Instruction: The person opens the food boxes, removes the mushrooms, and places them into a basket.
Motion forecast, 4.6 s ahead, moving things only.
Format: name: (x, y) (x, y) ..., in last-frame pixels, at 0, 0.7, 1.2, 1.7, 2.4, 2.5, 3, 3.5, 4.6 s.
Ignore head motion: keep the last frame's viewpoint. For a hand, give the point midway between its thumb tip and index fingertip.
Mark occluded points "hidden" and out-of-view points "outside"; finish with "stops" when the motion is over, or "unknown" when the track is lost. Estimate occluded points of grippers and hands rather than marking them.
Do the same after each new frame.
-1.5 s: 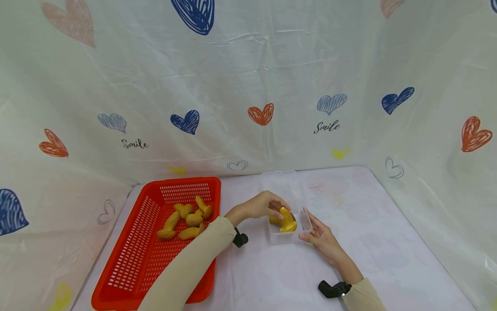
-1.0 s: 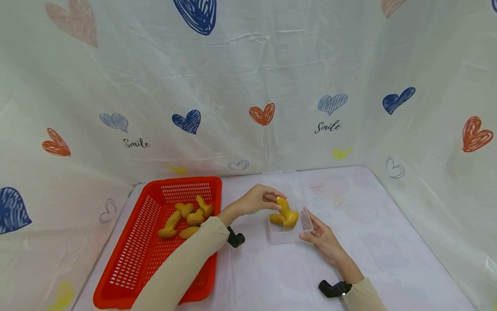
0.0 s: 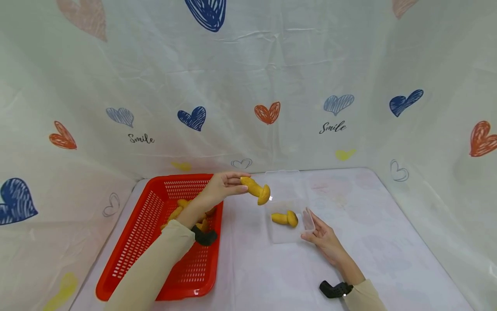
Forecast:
yellow mushroom: (256, 190) (220, 193) (204, 207) (195, 229) (194, 239) stops
left hand: (246, 183) (209, 186) (193, 202) (185, 222) (187, 231) (185, 230) (182, 219) (197, 202) (265, 192)

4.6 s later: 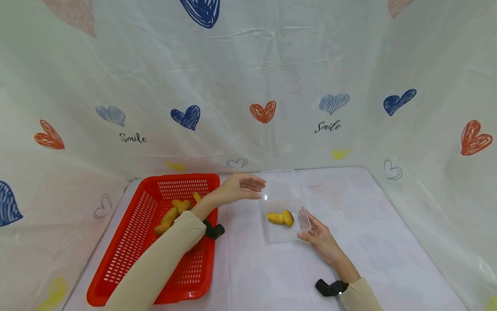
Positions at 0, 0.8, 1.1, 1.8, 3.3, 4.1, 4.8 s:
yellow mushroom with dark-tipped cap: (281, 219) (281, 219) (281, 219) (284, 219) (289, 225) (292, 226) (292, 221)
left hand: (261, 192) (285, 211) (288, 214) (289, 216) (294, 226) (296, 229) (299, 219)

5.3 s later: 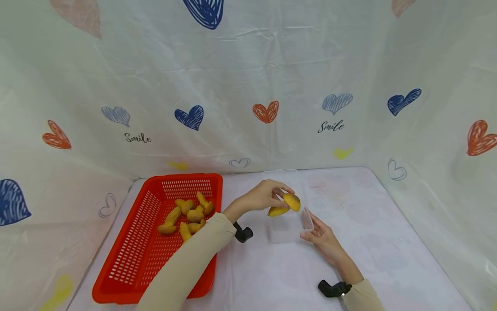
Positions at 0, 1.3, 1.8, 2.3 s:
yellow mushroom with dark-tipped cap: (285, 206) (202, 201) (183, 211) (177, 218)
left hand: (291, 203) (204, 195) (183, 206) (177, 214)

